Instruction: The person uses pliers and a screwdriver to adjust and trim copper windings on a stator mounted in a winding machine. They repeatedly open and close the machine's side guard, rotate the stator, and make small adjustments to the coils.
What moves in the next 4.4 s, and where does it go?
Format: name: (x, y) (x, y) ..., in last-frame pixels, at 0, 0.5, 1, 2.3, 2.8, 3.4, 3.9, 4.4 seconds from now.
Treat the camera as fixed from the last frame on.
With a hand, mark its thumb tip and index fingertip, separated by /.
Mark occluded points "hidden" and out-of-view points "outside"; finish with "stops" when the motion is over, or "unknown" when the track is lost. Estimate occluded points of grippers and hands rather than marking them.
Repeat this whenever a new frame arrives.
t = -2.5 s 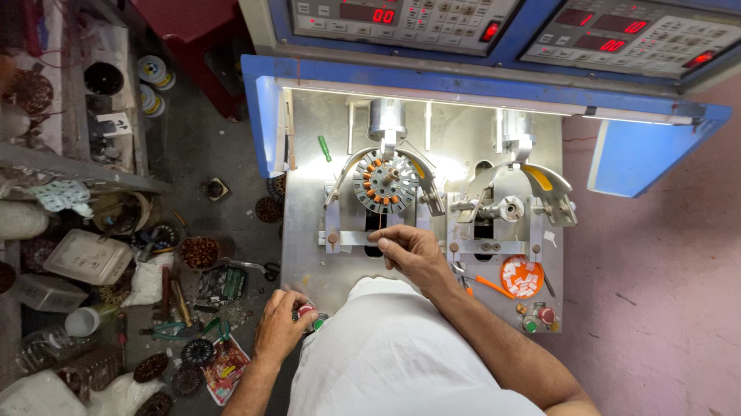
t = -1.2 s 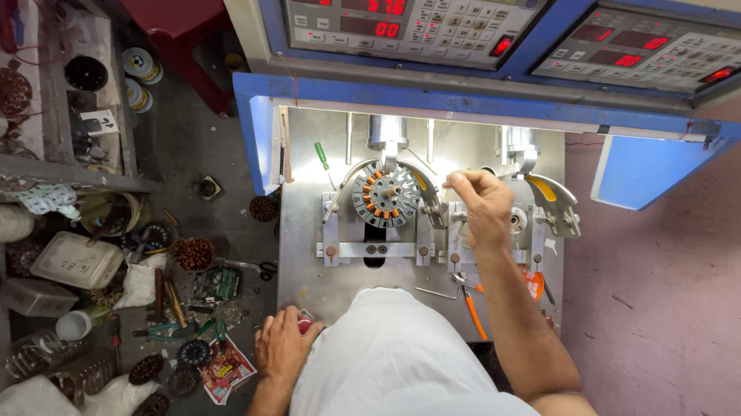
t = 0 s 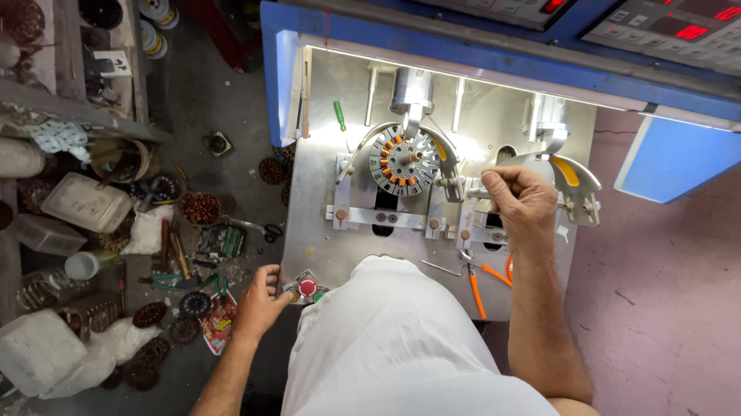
black smartphone: hidden hidden hidden hidden hidden outside (630, 213) (636, 137)
left hand: (291, 295)/(275, 269) (300, 269)/(287, 240) (367, 223)/(364, 207) (368, 198)/(367, 182) (366, 208)/(361, 192) (367, 213)/(364, 196) (409, 231)/(409, 213) (517, 203)/(513, 184)
right hand: (486, 175)/(486, 173) (473, 183)/(469, 183) (477, 181)/(474, 178) unknown

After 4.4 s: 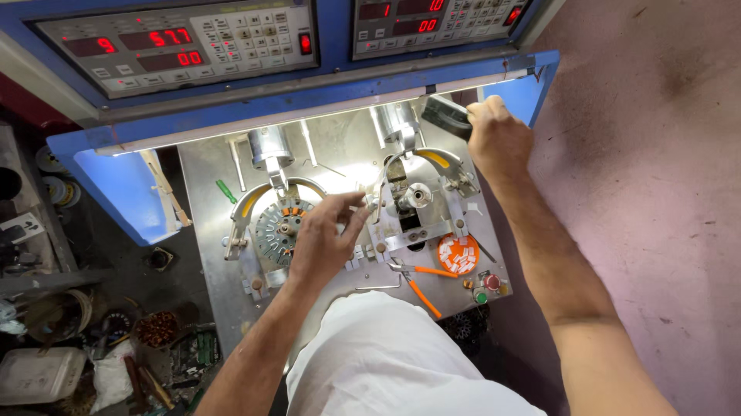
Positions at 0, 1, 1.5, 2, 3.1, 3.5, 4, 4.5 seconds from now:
black smartphone: (449, 117) hidden hidden hidden (386, 128) (432, 140) (423, 176) (425, 178)
left hand: (365, 212)/(361, 197) (355, 117)/(355, 119) (365, 99)/(365, 102) (356, 90)/(355, 94) (362, 101)/(361, 104) (383, 147)/(380, 147) (381, 172)/(381, 172) (382, 177)/(378, 176)
right hand: (471, 112)/(471, 112) (418, 76)/(422, 69) (418, 75)/(422, 69) (418, 79)/(420, 73) (431, 90)/(429, 89) (448, 124)/(442, 125) (446, 159)/(440, 156) (452, 167)/(445, 159)

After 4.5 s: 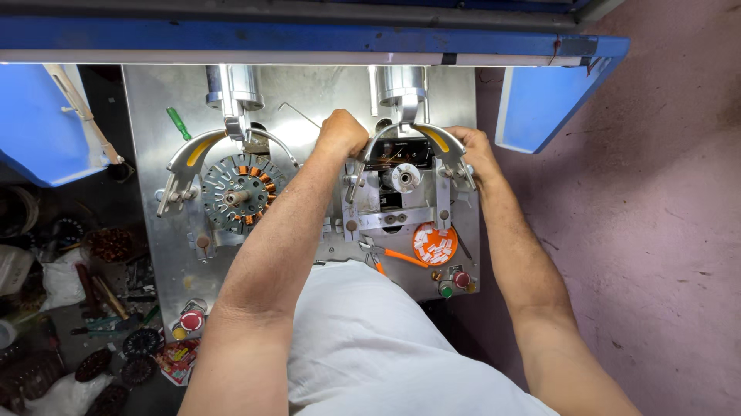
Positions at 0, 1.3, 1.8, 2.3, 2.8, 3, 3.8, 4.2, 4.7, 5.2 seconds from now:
black smartphone: (405, 153) (466, 164) (455, 232) (406, 201) (400, 202) (398, 201) (394, 198) (394, 198) (394, 210) (393, 206)
left hand: (356, 142)/(352, 138) (365, 179)/(369, 158) (372, 235)/(375, 223) (359, 213)/(360, 193) (348, 221)/(352, 201) (349, 217)/(354, 193) (344, 215)/(359, 183) (347, 223)/(358, 195) (265, 312)/(268, 295) (169, 352)/(177, 331)
right hand: (440, 146)/(434, 135) (499, 178)/(499, 169) (508, 243)/(503, 233) (454, 208)/(450, 200) (441, 206)/(438, 199) (439, 202)/(435, 195) (440, 202)/(428, 194) (444, 204)/(438, 194) (432, 234)/(435, 225) (410, 284)/(405, 280)

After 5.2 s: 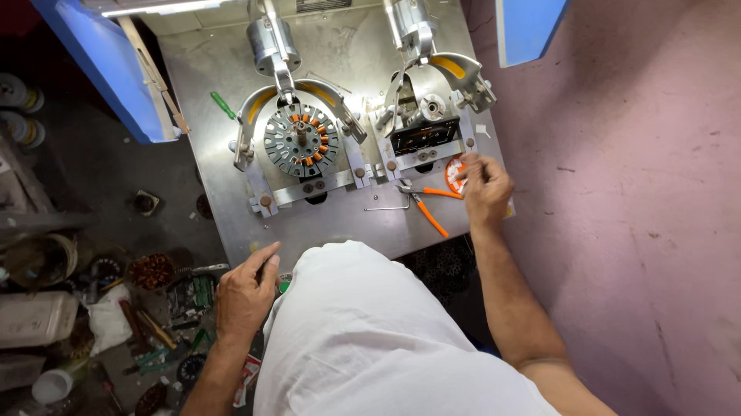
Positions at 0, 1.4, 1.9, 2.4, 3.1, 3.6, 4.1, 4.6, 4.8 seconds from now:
left hand: (277, 257)/(277, 244) (273, 410)/(249, 391) outside outside (263, 231)/(260, 218) (260, 203)/(257, 193) (253, 217)/(252, 212) (286, 208)/(289, 202) (280, 189)/(284, 183)
right hand: (468, 154)/(461, 161) (454, 178)/(459, 171) (592, 263)/(593, 252) (582, 267)/(579, 256) (355, 148)/(353, 137) (307, 103)/(305, 70) (384, 109)/(384, 89) (430, 215)/(440, 200) (419, 216)/(428, 203)

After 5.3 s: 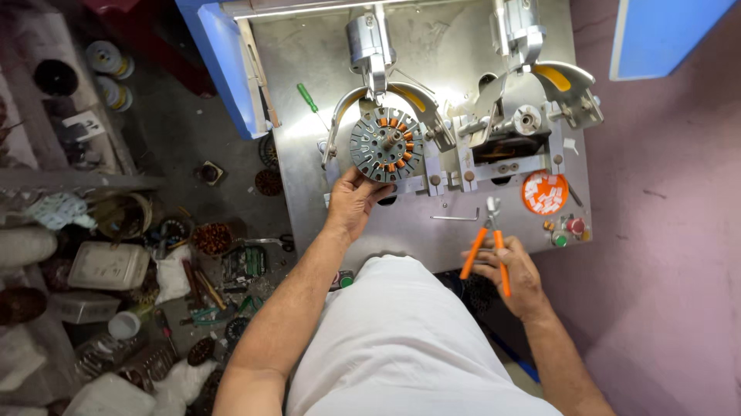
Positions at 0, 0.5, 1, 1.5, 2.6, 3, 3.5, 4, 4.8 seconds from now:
orange-handled cutting pliers: (487, 240) (390, 234) (387, 219) (388, 211) (431, 253) (427, 230) (428, 215) stops
left hand: (377, 174)/(379, 164) (375, 170)/(376, 169) (376, 174)/(377, 168) (377, 177)/(379, 170) (380, 179)/(383, 166) (365, 198)/(372, 193) (353, 226)/(355, 228) (357, 236)/(351, 241) (463, 193)/(456, 192)
right hand: (499, 251)/(489, 247) (388, 242)/(375, 218) (391, 214)/(373, 208) (391, 207)/(372, 219) (419, 258)/(422, 256) (425, 250)/(432, 229) (402, 247)/(409, 211) (376, 255)/(361, 228) (464, 197)/(468, 187)

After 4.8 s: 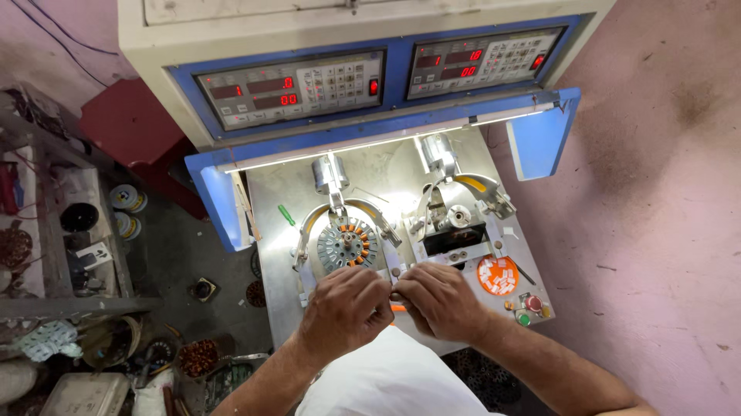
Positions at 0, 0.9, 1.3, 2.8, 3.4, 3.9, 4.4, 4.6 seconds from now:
left hand: (390, 293)/(381, 293) (325, 287)/(322, 281) (339, 319)/(341, 312) (357, 284)/(360, 278) (355, 286)/(357, 277) (353, 289)/(356, 276) (350, 290)/(355, 289) (343, 290)/(345, 297)

